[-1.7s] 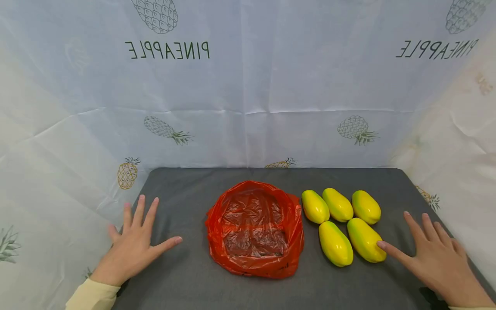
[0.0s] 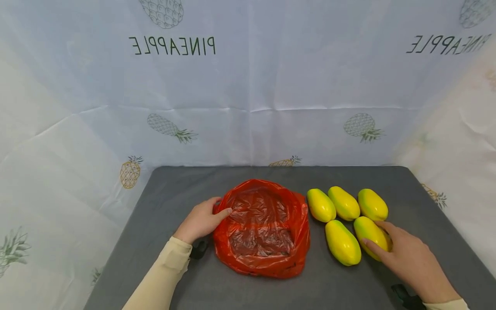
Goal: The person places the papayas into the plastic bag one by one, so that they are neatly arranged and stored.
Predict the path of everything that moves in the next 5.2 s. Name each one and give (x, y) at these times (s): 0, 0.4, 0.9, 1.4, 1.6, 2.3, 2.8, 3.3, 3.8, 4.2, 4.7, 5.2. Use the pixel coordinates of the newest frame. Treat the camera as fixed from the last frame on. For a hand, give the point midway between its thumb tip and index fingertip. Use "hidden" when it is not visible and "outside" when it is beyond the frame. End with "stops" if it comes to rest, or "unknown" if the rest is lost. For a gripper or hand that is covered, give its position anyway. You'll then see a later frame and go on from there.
yellow-green papaya: (372, 238) (373, 237) (372, 226) (319, 206) (300, 203) (251, 203) (241, 206) stops
right hand: (373, 233) (374, 232) (374, 220) (317, 201) (297, 199) (247, 199) (237, 202) (235, 203) (234, 203) (233, 203) (260, 199) (326, 222)

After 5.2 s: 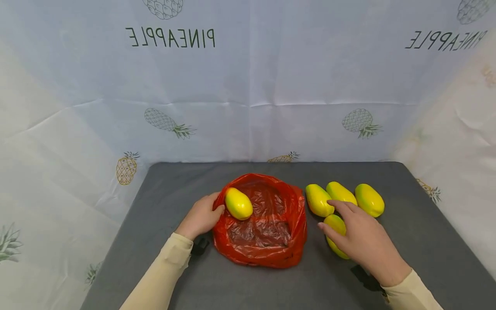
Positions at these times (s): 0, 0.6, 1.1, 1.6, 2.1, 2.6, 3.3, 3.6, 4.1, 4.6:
yellow-green papaya: (337, 236) (340, 235) (341, 237) (340, 236) (321, 222) (284, 212) (246, 225) (240, 229) (237, 230) (237, 231)
right hand: (325, 218) (339, 234) (341, 236) (338, 236) (321, 223) (283, 213) (244, 227) (238, 231) (234, 233) (233, 234)

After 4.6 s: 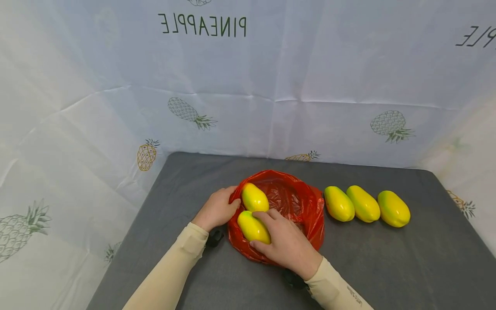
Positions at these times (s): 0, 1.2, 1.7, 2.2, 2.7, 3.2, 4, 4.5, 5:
right hand: (250, 231) (251, 232) (294, 207) (367, 191) (394, 192) (398, 196) (398, 198) (397, 199) (401, 198)

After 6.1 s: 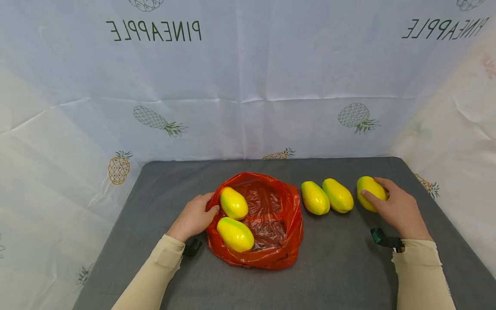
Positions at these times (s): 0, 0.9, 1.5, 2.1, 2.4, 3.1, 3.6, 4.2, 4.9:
yellow-green papaya: (371, 194) (372, 194) (361, 184) (311, 172) (285, 176) (254, 190) (248, 189) stops
right hand: (374, 186) (375, 186) (362, 177) (308, 166) (281, 171) (249, 189) (243, 188) stops

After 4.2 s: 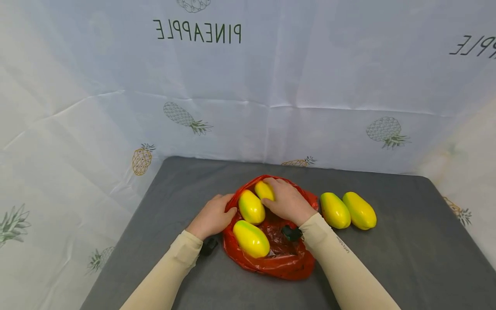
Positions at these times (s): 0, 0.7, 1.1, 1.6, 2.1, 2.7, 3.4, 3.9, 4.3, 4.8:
right hand: (262, 191) (263, 191) (270, 192) (311, 191) (346, 194) (365, 197) (364, 201) stops

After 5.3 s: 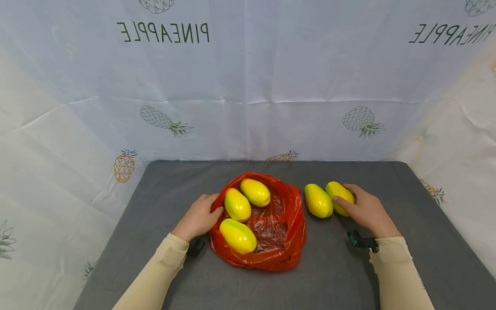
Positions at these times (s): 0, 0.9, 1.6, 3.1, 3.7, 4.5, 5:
yellow-green papaya: (339, 198) (348, 192) (325, 190) (269, 229) (268, 233) stops
right hand: (342, 193) (350, 186) (326, 185) (267, 229) (265, 235) (264, 236) (265, 232)

